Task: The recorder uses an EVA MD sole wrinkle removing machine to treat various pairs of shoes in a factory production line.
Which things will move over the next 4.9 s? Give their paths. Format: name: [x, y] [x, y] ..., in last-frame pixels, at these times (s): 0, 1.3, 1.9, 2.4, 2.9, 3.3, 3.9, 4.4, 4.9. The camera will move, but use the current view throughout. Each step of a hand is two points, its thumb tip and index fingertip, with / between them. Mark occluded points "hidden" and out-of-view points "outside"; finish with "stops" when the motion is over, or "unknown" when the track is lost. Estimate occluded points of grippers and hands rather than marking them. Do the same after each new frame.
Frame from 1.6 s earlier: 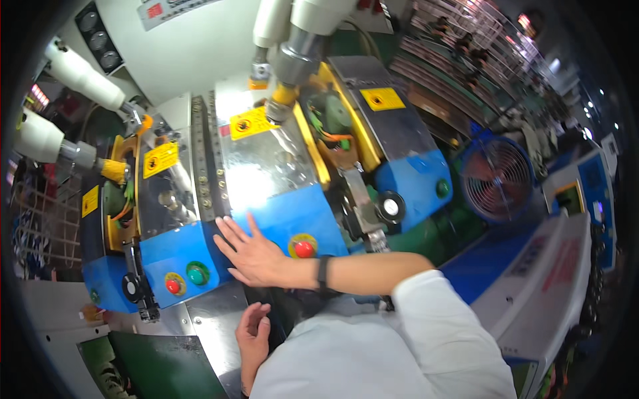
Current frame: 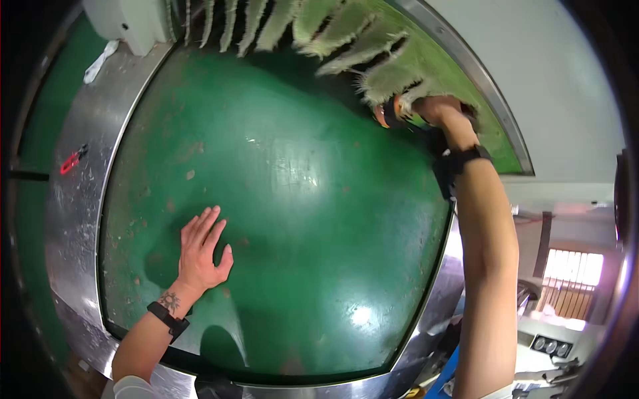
black, green and orange sneaker: [471, 319] [471, 319] [474, 325] [435, 276] [351, 367] [338, 376] [375, 384] stops
black, green and orange sneaker: [401, 113] outside outside [483, 352] [486, 345] [483, 342] [484, 346] [498, 357] [498, 357]
left hand: [222, 245]/[221, 217] outside [491, 341]/[493, 336] [410, 356]/[419, 325] [350, 395]/[341, 381] [329, 398]/[330, 376] outside/[377, 384] [434, 377]/[439, 368] [426, 375]/[435, 362]
right hand: [404, 105]/[418, 88] outside outside [488, 355]/[481, 354] [492, 349]/[489, 350] [483, 340]/[489, 344] [488, 341]/[491, 346] [476, 366]/[487, 357] [466, 356]/[473, 348]

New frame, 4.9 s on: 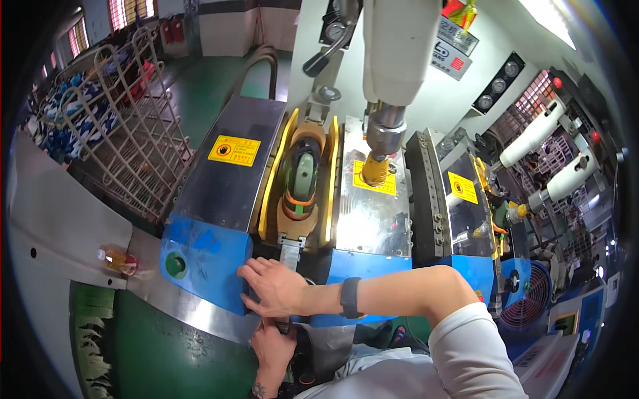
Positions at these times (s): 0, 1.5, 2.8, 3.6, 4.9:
black, green and orange sneaker: [304, 361] [304, 361] outside outside outside
round black adjustment knob: [288, 290] [370, 383] stops
left hand: [291, 323]/[273, 311] [529, 338]/[525, 318] unknown
right hand: [247, 295]/[245, 273] outside/[373, 384] outside outside unknown

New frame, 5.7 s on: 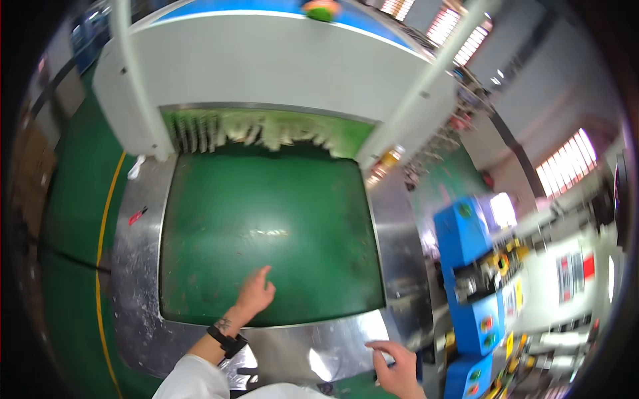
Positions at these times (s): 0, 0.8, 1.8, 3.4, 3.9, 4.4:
black, green and orange sneaker: hidden hidden [529, 368] [508, 391] [309, 350] [406, 366]
black, green and orange sneaker: hidden [242, 142] [434, 337] outside [499, 367] [501, 365]
left hand: [273, 287]/[270, 269] [231, 278]/[222, 264] [356, 320]/[363, 291] [502, 394]/[501, 375] [312, 350]/[326, 343] [404, 373]/[405, 358]
right hand: [376, 352]/[372, 346] [244, 143]/[248, 137] [383, 373]/[398, 345] outside [502, 368]/[505, 367] [506, 367]/[511, 368]

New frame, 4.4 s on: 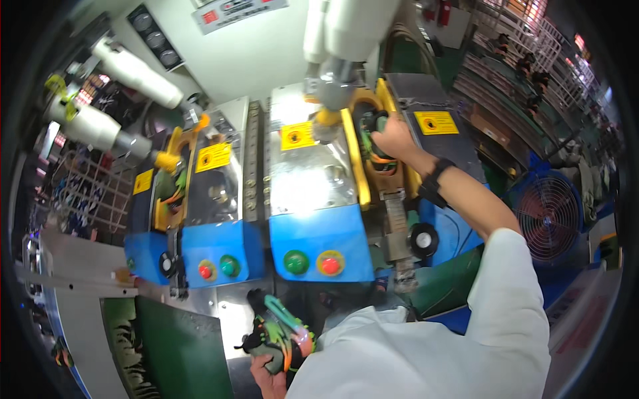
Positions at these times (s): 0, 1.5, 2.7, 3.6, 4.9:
black, green and orange sneaker: [278, 334] [237, 349] stops
black, green and orange sneaker: [172, 187] [172, 187] [172, 187] [172, 187] [235, 337]
black, green and orange sneaker: hidden [130, 366] outside [224, 328] [194, 189]
left hand: [268, 357]/[262, 339] [232, 369]/[221, 366] [198, 387]/[211, 374] [189, 308]/[179, 292] [231, 366]/[239, 361]
right hand: [378, 136]/[389, 119] [204, 354]/[194, 347] outside/[186, 390] [270, 341]/[264, 317] [187, 177]/[197, 165]

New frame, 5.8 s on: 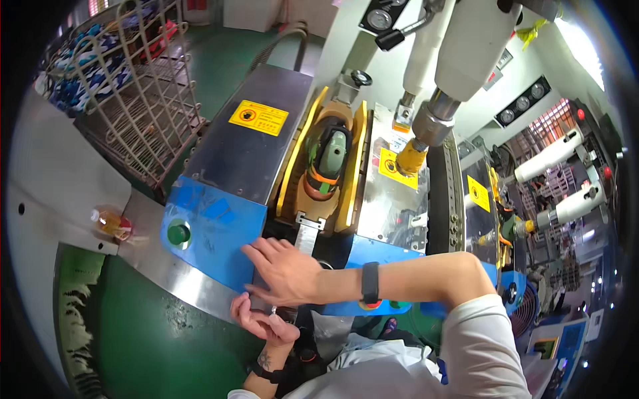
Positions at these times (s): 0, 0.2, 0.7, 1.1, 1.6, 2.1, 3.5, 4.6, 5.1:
black, green and orange sneaker: hidden hidden [259, 364] [259, 364] [259, 364] [280, 362] outside hidden hidden
black, green and orange sneaker: [304, 341] [304, 341] [304, 341] [305, 350] outside outside outside hidden hidden
round black adjustment knob: [312, 276] [314, 271] [329, 287] stops
left hand: [275, 315]/[242, 295] [276, 306]/[251, 286] [306, 360]/[271, 340] [305, 354]/[289, 340] outside outside outside outside outside
right hand: [253, 284]/[248, 247] [257, 274]/[254, 243] [393, 314]/[402, 285] [403, 364]/[400, 347] [380, 383]/[368, 373] [300, 397]/[294, 374] unknown

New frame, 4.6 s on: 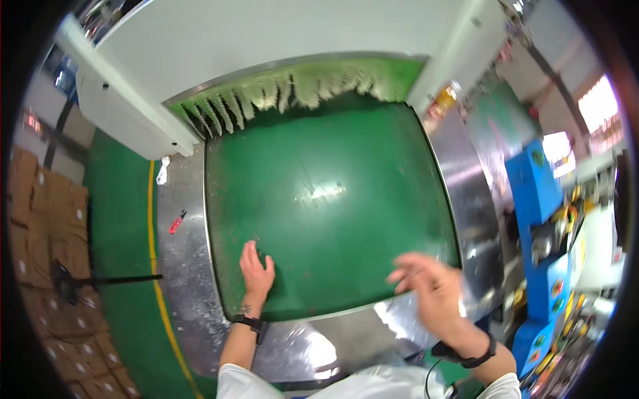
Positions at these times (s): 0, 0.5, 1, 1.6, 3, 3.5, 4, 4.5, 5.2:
black, green and orange sneaker: hidden hidden hidden hidden [566, 359] [535, 372] [469, 350] [489, 340] [460, 321]
black, green and orange sneaker: hidden hidden [308, 104] [491, 315] outside [554, 357] [557, 346] [564, 350] hidden
left hand: [266, 258]/[252, 243] [279, 259]/[267, 244] [288, 251]/[278, 238] [389, 283]/[372, 256] [559, 347]/[562, 341] outside/[531, 367] [462, 353]/[469, 332] [477, 348]/[479, 330] [437, 333]/[432, 311]
right hand: [409, 275]/[399, 261] [302, 89]/[304, 84] [302, 107]/[296, 97] [497, 343]/[501, 324] outside [560, 359]/[559, 355] [556, 348]/[560, 348] [562, 353]/[568, 353] [498, 352]/[500, 344]

